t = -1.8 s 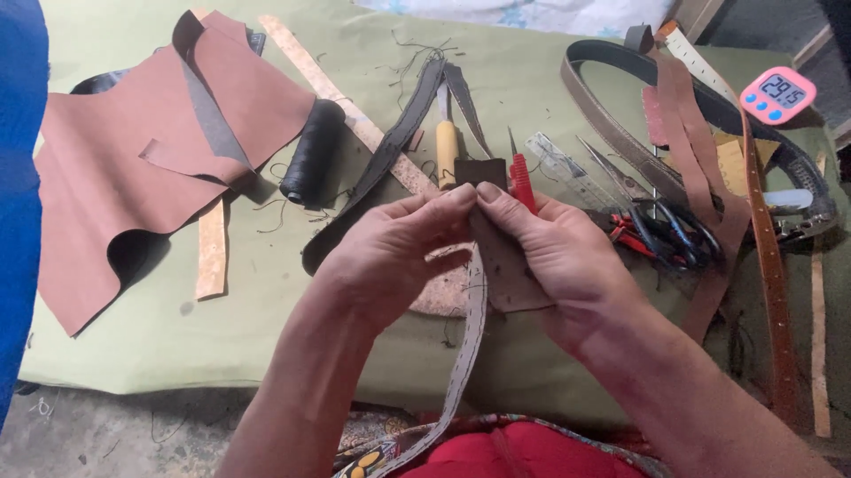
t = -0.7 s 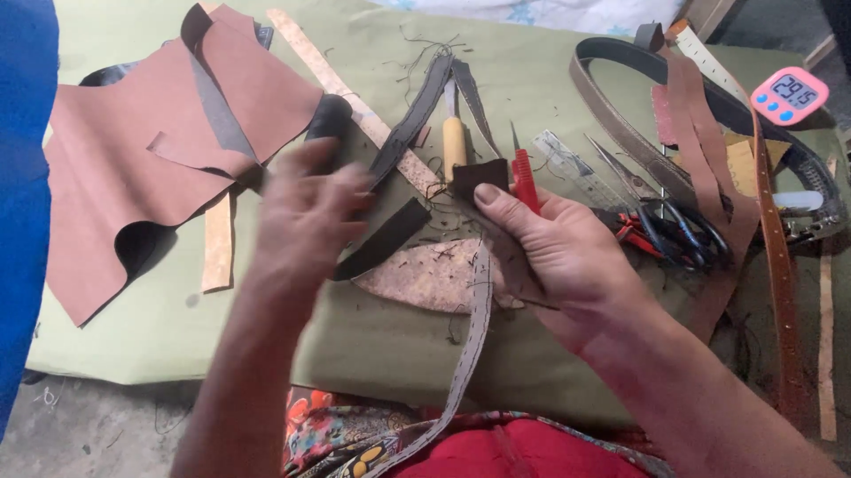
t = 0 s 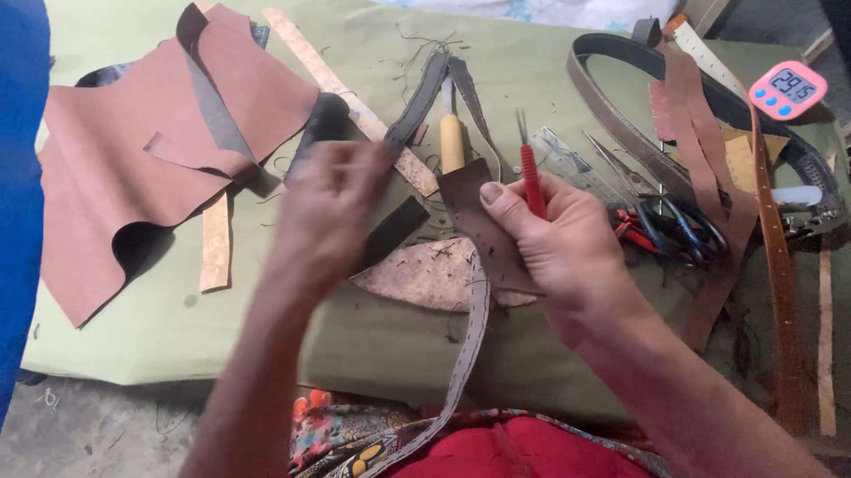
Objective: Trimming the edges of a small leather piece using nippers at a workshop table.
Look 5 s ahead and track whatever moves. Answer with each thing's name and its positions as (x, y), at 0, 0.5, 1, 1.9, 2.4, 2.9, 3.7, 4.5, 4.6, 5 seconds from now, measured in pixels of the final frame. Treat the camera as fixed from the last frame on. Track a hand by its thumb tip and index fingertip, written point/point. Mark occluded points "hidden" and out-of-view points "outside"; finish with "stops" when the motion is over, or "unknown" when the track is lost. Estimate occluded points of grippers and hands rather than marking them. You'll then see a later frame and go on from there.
small dark brown leather piece: (484, 226) (508, 195) (481, 165) (487, 153) (506, 155) (499, 154) (488, 171) (478, 168) (481, 168) (476, 179)
red-handled thread nippers: (531, 173) (562, 146) (550, 137) (525, 153) (549, 152) (536, 160) (527, 175) (515, 175) (515, 175) (512, 183)
left hand: (387, 140)/(381, 156) (389, 113)/(392, 145) (462, 173)/(472, 171) (449, 196)/(455, 200) (409, 193)/(420, 203) (468, 192)/(469, 201) (443, 201)/(448, 208) (460, 192)/(460, 200) (455, 187)/(457, 200) (463, 196)/(459, 207)
right hand: (487, 189)/(498, 199) (518, 153)/(523, 169) (492, 144)/(525, 170) (469, 174)/(472, 150) (494, 166)/(501, 167) (483, 170)/(487, 165) (478, 193)/(477, 175) (470, 197)/(466, 179) (471, 201)/(465, 177) (471, 197)/(463, 186)

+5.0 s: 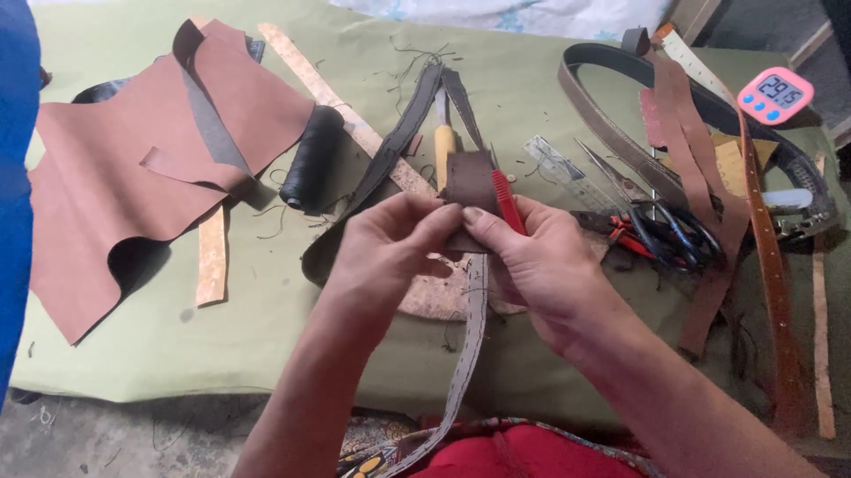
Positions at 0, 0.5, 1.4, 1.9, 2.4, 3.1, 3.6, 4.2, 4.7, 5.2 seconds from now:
small dark brown leather piece: (469, 194) (474, 196) (449, 170) (480, 157) (457, 174) (453, 182) (443, 174) (421, 174) (487, 204) (486, 240)
red-handled thread nippers: (505, 198) (512, 197) (514, 167) (541, 146) (495, 181) (576, 140) (492, 188) (546, 159) (524, 156) (506, 180)
left hand: (457, 212)/(453, 223) (371, 170)/(371, 236) (434, 184)/(445, 169) (468, 193)/(477, 199) (452, 200)/(464, 198) (435, 199)/(438, 195) (433, 189)/(433, 190) (403, 180)/(406, 180) (473, 221)/(482, 237) (453, 202)/(461, 206)
right hand: (465, 212)/(456, 201) (472, 208)/(467, 194) (463, 181)/(468, 187) (489, 163)/(508, 173) (460, 194)/(467, 190) (543, 156)/(547, 161) (459, 205)/(467, 199) (515, 178)/(497, 172) (486, 169)/(494, 180) (460, 199)/(460, 207)

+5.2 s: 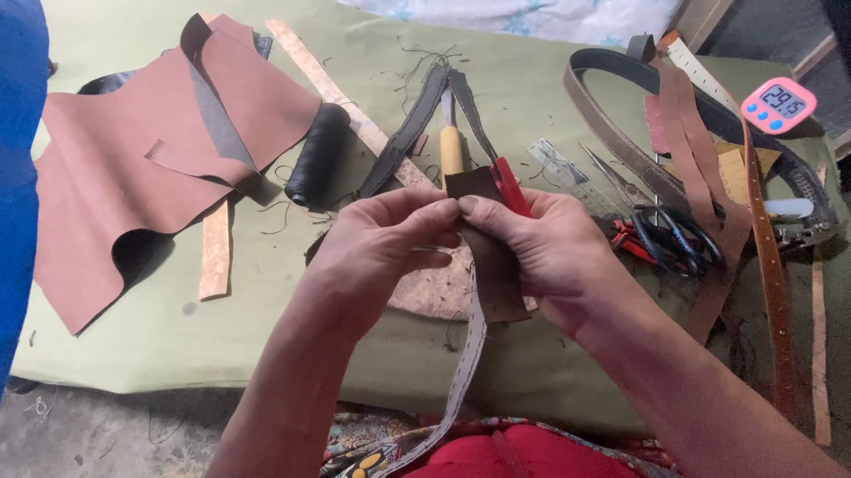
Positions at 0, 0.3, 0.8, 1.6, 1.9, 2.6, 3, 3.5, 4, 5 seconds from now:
small dark brown leather piece: (488, 244) (486, 235) (509, 247) (495, 231) (521, 210) (474, 182) (466, 195) (473, 190) (467, 198) (472, 183)
red-handled thread nippers: (509, 186) (507, 194) (504, 200) (520, 180) (550, 163) (557, 154) (542, 160) (510, 185) (500, 203) (561, 163)
left hand: (456, 206)/(463, 210) (450, 217)/(461, 217) (460, 220)/(457, 231) (458, 194)/(465, 197) (380, 175)/(392, 174) (432, 185)/(432, 196) (425, 187)/(420, 158) (468, 190)/(460, 194) (464, 209)/(446, 213) (412, 192)/(426, 201)
right hand: (463, 203)/(463, 211) (462, 210)/(497, 233) (471, 226)/(487, 235) (470, 199)/(505, 235) (498, 175)/(513, 192) (505, 164)/(527, 186) (493, 178)/(518, 187) (476, 200)/(465, 185) (471, 218)/(462, 200) (520, 178)/(532, 194)

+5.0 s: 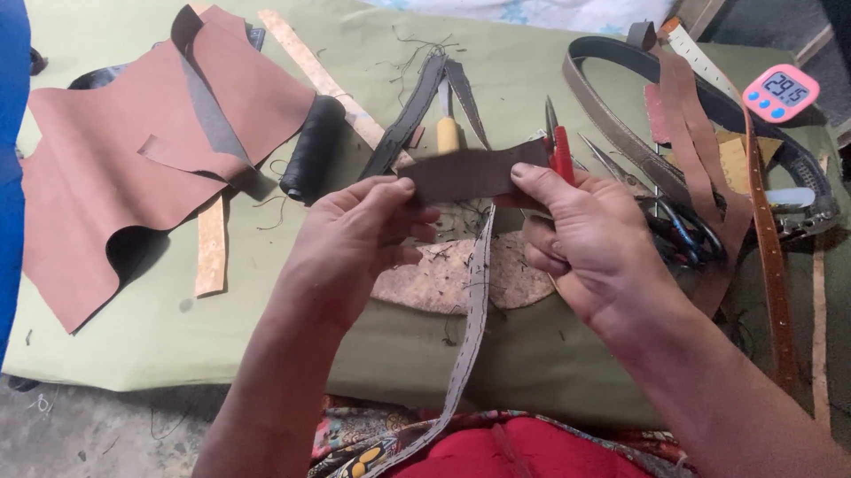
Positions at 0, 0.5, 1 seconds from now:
small dark brown leather piece: (469, 174) (463, 182) (469, 192)
left hand: (408, 184)/(422, 193) (396, 171)/(400, 168) (452, 204)/(447, 208)

